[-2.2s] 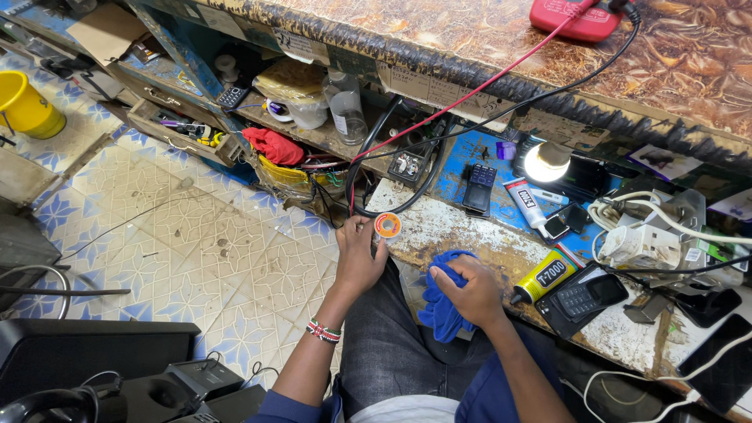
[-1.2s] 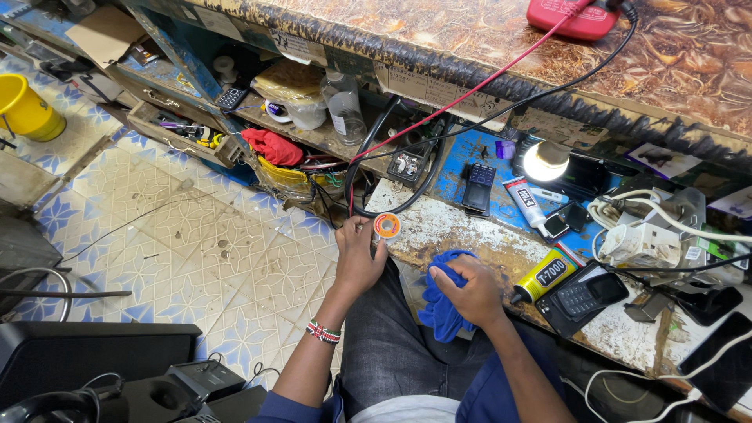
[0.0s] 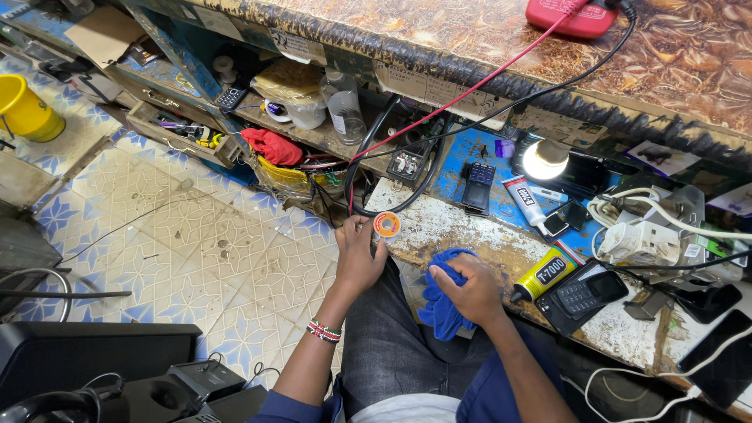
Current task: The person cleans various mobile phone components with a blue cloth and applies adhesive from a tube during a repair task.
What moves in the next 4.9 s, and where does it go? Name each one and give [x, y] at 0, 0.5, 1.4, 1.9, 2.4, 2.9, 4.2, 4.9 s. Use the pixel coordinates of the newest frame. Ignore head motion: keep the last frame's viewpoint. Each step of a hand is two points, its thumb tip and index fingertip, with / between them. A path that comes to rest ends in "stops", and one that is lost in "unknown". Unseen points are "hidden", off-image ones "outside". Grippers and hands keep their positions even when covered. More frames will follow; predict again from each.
blue cloth: [444, 296] [444, 296] [460, 277] [439, 240] [441, 283] [432, 328] [444, 238] [436, 239]
left hand: [383, 244]/[378, 226] [383, 244]/[378, 225] [384, 244]/[379, 224] [385, 242]/[378, 225] [385, 256]/[367, 225] [424, 338]/[428, 316] [407, 284]/[407, 257] [391, 285]/[400, 280]
right hand: [432, 267]/[440, 278] [433, 268]/[440, 278] [461, 218]/[455, 237] [421, 270]/[433, 237] [441, 276]/[446, 273] [465, 293]/[454, 305] [408, 289]/[420, 231] [419, 283]/[410, 246]

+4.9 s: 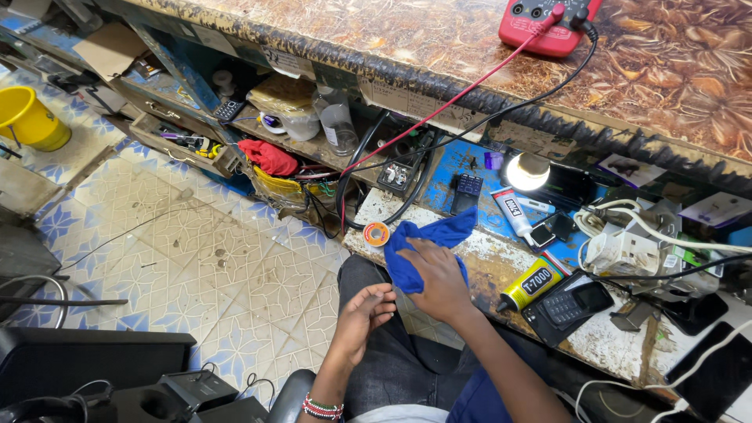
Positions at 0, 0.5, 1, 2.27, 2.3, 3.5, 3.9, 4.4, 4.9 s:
blue cloth: [425, 247] [428, 246] [424, 248] [454, 277] [457, 274] [459, 252] [477, 259] [469, 258] [477, 265]
dark blue keypad phone: [466, 193] [466, 193] [466, 193] [467, 186] [468, 185] hidden [446, 234] [481, 161] hidden
left hand: [380, 292]/[390, 288] [375, 296]/[386, 293] [366, 299]/[377, 294] [476, 213]/[450, 188] [478, 214]/[451, 188] [446, 224]/[459, 237] [442, 207]/[449, 225] [505, 156]/[492, 170] [519, 157]/[520, 163]
right hand: [409, 291]/[399, 254] [403, 284]/[402, 253] [397, 287]/[401, 247] [451, 267]/[455, 265] [457, 261]/[461, 260] [456, 248]/[480, 221] [494, 237]/[490, 232] [475, 253]/[484, 241] [473, 252]/[479, 238]

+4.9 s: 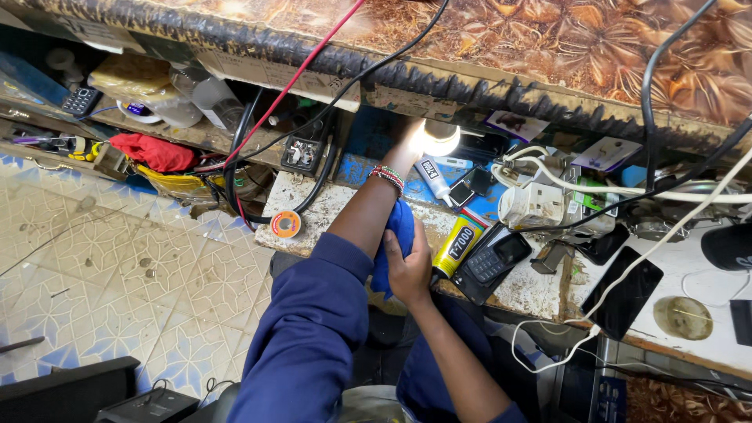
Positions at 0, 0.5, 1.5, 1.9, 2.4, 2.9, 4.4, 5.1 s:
blue cloth: [396, 241] [391, 240] [389, 241] [389, 244] [387, 232] [387, 228] [399, 241] [373, 219]
black keypad phone: [497, 258] [497, 258] [497, 258] [497, 258] [525, 248] [492, 258] hidden hidden
left hand: [437, 111]/[441, 116] [442, 123]/[432, 121] [450, 200]/[444, 185] [453, 206]/[442, 185] [511, 265]/[507, 236] [486, 248]/[515, 269] [523, 122]/[527, 118] [480, 181]/[477, 179]
right hand: [388, 229]/[395, 211] [392, 231]/[399, 209] [391, 230]/[406, 204] [390, 240]/[405, 216] [392, 232]/[406, 211] [391, 231]/[402, 208] [380, 244]/[390, 221] [387, 245]/[393, 233]

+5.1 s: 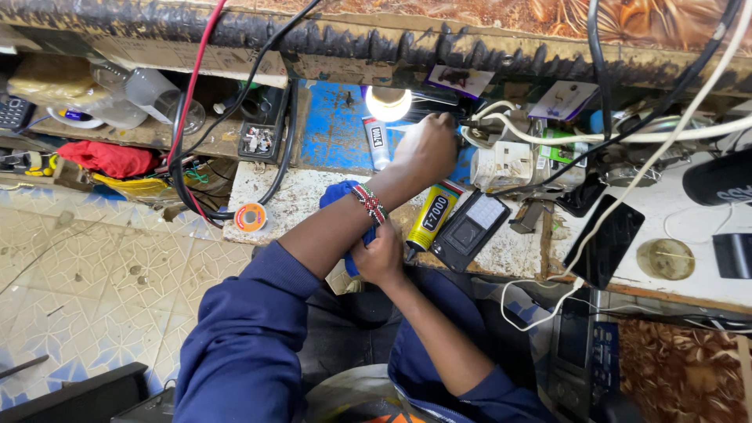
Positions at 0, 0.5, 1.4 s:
blue cloth: [342, 206] [346, 197] [341, 181]
small black phone screen parts: [451, 150] [455, 147] [429, 180]
left hand: [452, 151]/[449, 148] [455, 166]/[436, 135] [428, 206]/[411, 170]
right hand: [359, 231]/[364, 217] [359, 229]/[363, 235] [380, 181]/[378, 169]

